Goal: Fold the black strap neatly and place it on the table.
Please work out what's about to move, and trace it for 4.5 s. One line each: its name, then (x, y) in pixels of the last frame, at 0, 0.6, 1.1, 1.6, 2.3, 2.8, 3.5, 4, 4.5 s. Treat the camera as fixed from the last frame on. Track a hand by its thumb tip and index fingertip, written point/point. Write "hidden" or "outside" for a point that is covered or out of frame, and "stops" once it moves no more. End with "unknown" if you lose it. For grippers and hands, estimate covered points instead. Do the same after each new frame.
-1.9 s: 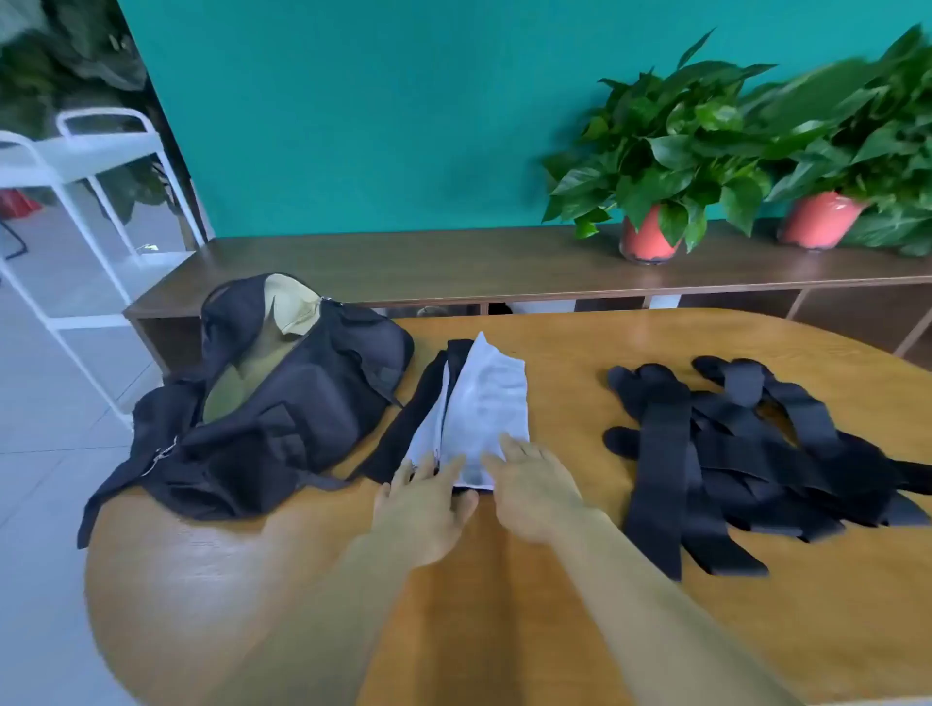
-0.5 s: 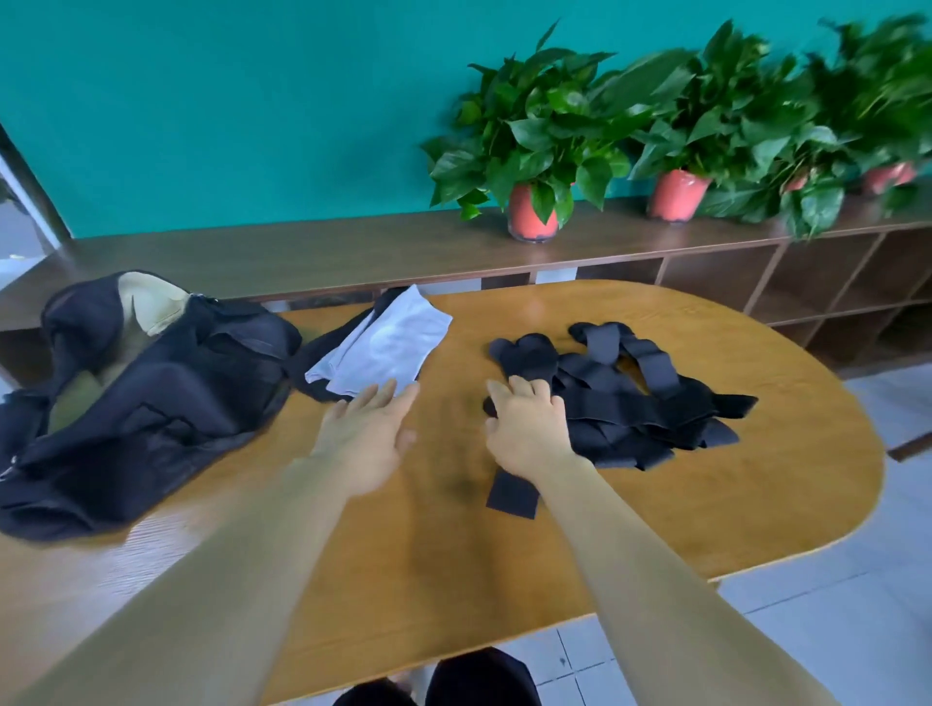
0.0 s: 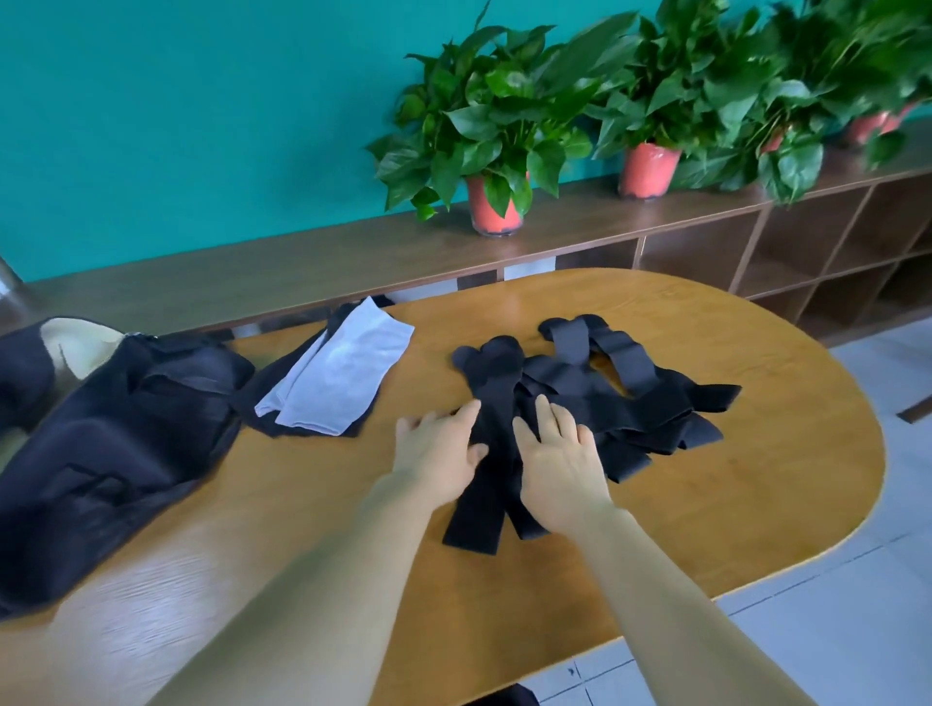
black elastic strap: (491, 437) (455, 486) (390, 547) (393, 564) (403, 536) (399, 538) (393, 537) (391, 540) (393, 529)
left hand: (486, 431)/(478, 389) (429, 446)/(435, 421) (378, 512)/(373, 487) (403, 647)/(398, 521) (407, 615)/(405, 508) (379, 644)/(403, 561) (397, 637)/(405, 589) (377, 661)/(391, 584) (380, 593)/(370, 570)
right hand: (527, 458)/(519, 406) (516, 460)/(518, 418) (501, 449)/(498, 422) (392, 520)/(384, 494) (390, 474)/(401, 434) (397, 459)/(402, 422) (409, 559)/(390, 518) (443, 652)/(413, 582) (429, 578)/(436, 556)

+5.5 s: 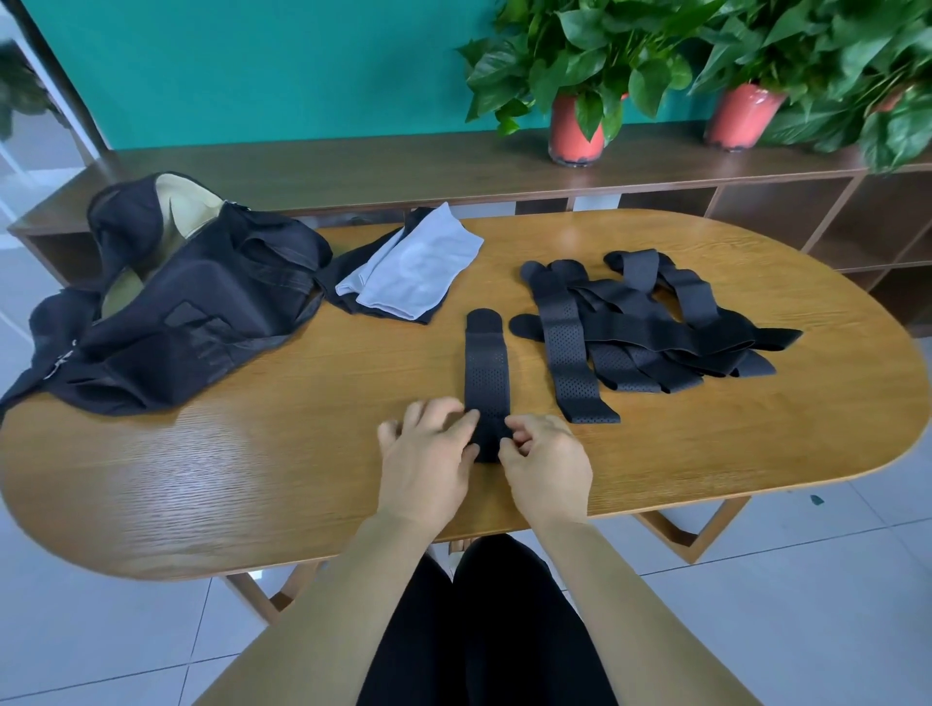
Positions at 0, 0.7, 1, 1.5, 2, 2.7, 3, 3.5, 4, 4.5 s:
black elastic strap: (488, 387) (467, 404) (460, 392) (457, 388) (453, 393) (449, 401) (444, 399) (441, 399) (450, 422) (444, 415)
left hand: (473, 452)/(475, 420) (459, 461)/(468, 434) (445, 421)/(452, 421) (445, 420)/(442, 395) (461, 449)/(458, 404) (438, 420)/(439, 429) (435, 422)/(433, 435) (428, 419)/(428, 382) (453, 467)/(451, 412) (424, 430)/(410, 457)
right hand: (507, 436)/(508, 413) (493, 460)/(488, 442) (491, 426)/(491, 426) (488, 414)/(492, 400) (497, 431)/(489, 402) (479, 412)/(479, 414) (478, 409)/(477, 405) (469, 413)/(468, 402) (487, 461)/(463, 412) (466, 420)/(465, 423)

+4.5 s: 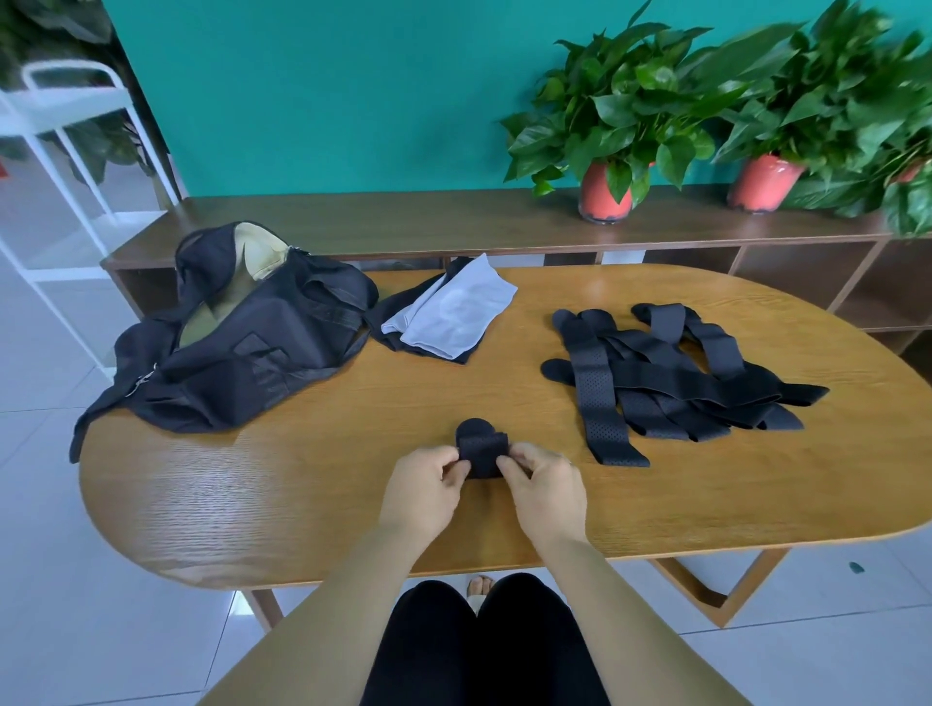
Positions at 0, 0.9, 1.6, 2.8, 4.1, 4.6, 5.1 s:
black elastic strap: (482, 450) (479, 453) (333, 453) (260, 444) stops
black elastic strap: (594, 390) (594, 390) (594, 390) (594, 390) (519, 434) (501, 439) (500, 442)
left hand: (461, 463)/(448, 488) (454, 460)/(471, 439) (299, 478)/(313, 461) (335, 469)/(365, 429) (530, 492)/(536, 448) (505, 489)/(505, 467) (507, 522)/(507, 485)
right hand: (501, 456)/(500, 459) (498, 469)/(488, 452) (358, 458)/(325, 446) (452, 421)/(417, 383) (630, 406)/(625, 388) (558, 441)/(543, 419) (513, 462)/(488, 430)

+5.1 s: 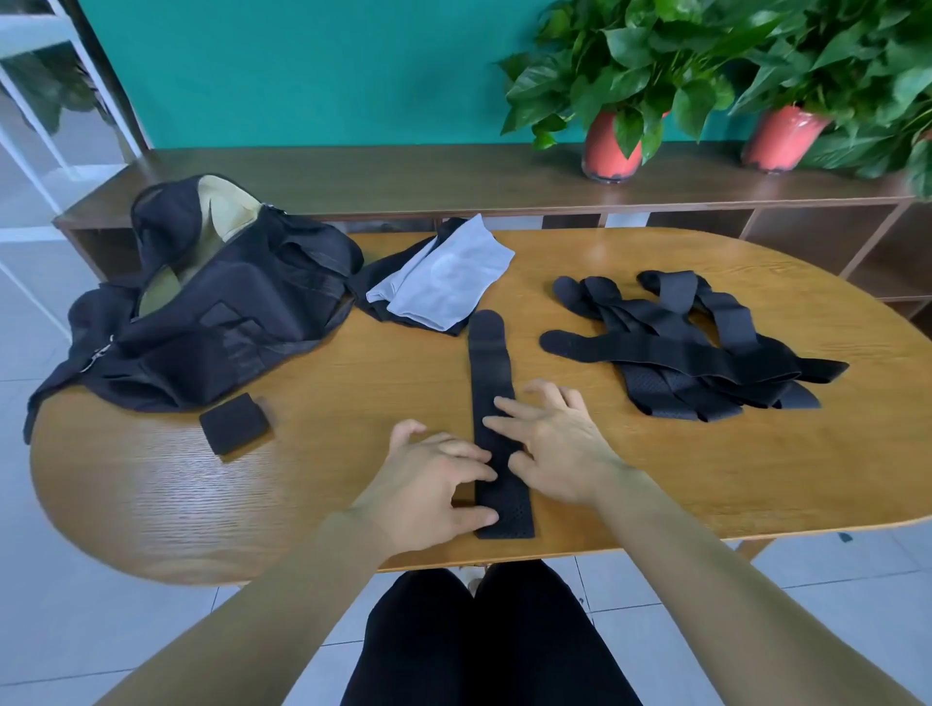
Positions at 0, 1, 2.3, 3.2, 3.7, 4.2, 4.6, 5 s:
left hand: (503, 511)/(502, 469) (508, 535)/(501, 460) (482, 467)/(484, 423) (482, 498)/(493, 457) (478, 462)/(465, 490) (475, 438)/(466, 463) (475, 443)/(491, 415) (479, 436)/(494, 413)
right hand: (510, 445)/(482, 409) (541, 390)/(512, 361) (520, 452)/(519, 439) (524, 509)/(504, 470) (525, 470)/(510, 445) (520, 433)/(515, 428) (516, 438)/(512, 416) (500, 449)/(502, 442)

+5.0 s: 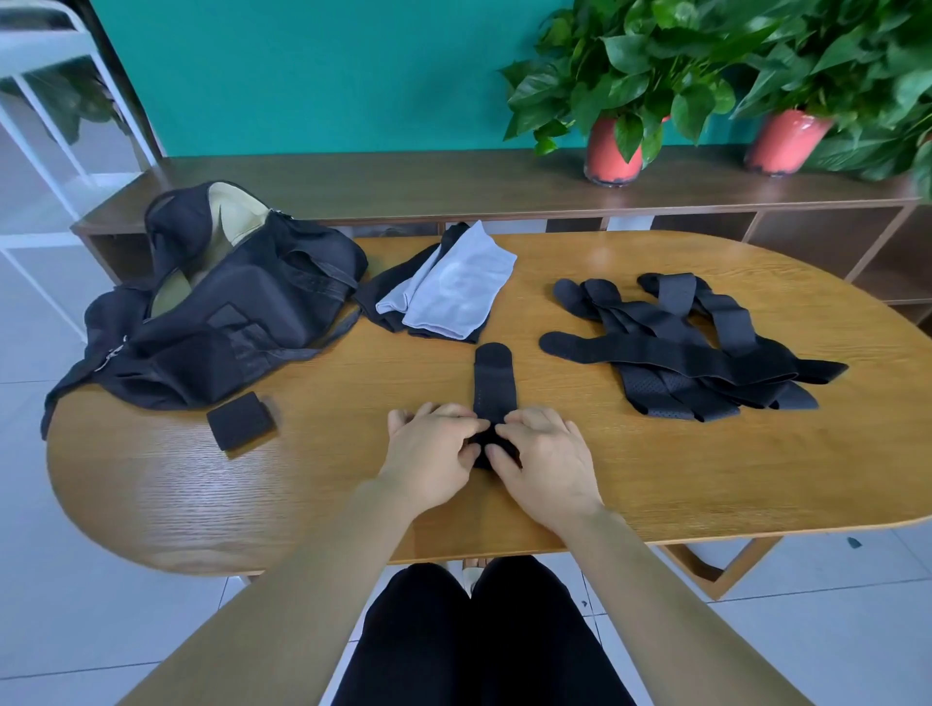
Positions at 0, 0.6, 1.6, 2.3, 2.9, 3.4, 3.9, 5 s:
black elastic strap: (495, 405) (492, 407) (494, 410) (503, 425) (501, 415) (501, 414) (498, 439) (479, 431)
left hand: (477, 434)/(492, 412) (452, 363)/(472, 313) (454, 405)/(479, 375) (494, 476)/(506, 449) (488, 433)/(473, 447) (499, 449)/(501, 411) (488, 461)/(479, 476) (456, 442)/(468, 415)
right hand: (497, 446)/(500, 440) (483, 437)/(498, 430) (490, 450)/(500, 436) (525, 480)/(509, 461) (520, 434)/(520, 441) (517, 441)/(516, 420) (523, 468)/(514, 454) (500, 443)/(490, 422)

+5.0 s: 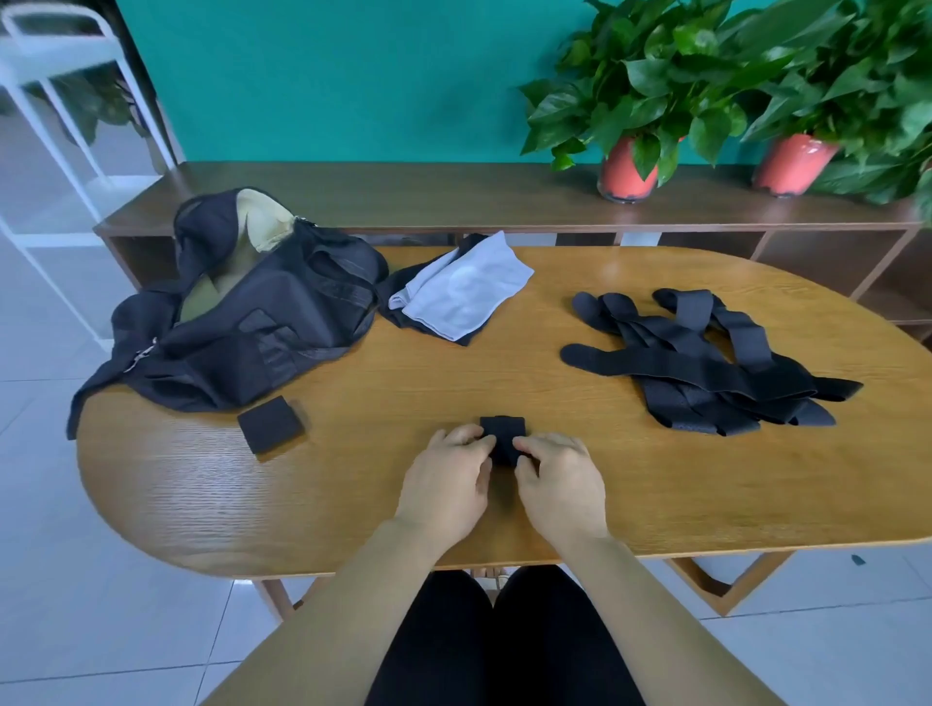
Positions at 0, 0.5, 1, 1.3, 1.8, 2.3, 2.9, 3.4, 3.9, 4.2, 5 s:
black elastic strap: (502, 440) (347, 401) (326, 398) stops
black elastic strap: (703, 373) (703, 373) (703, 373) (703, 373) (703, 373) (693, 373) (605, 390) (562, 414) (558, 425) (553, 420) (535, 428)
left hand: (485, 451)/(496, 423) (310, 442)/(326, 388) (315, 438)/(345, 377) (430, 427)/(463, 369) (618, 404)/(651, 368) (617, 399)/(637, 371) (527, 421)/(542, 392) (522, 444)/(533, 440) (557, 484)/(552, 462) (552, 484)/(554, 454) (533, 493)/(533, 468)
right hand: (528, 452)/(516, 431) (377, 419)/(355, 384) (405, 420)/(380, 373) (549, 411)/(534, 367) (733, 391)/(732, 366) (718, 382)/(723, 345) (620, 416)/(638, 398) (591, 389)/(609, 405) (564, 457)/(543, 422) (559, 409)/(537, 381) (545, 379)/(524, 359)

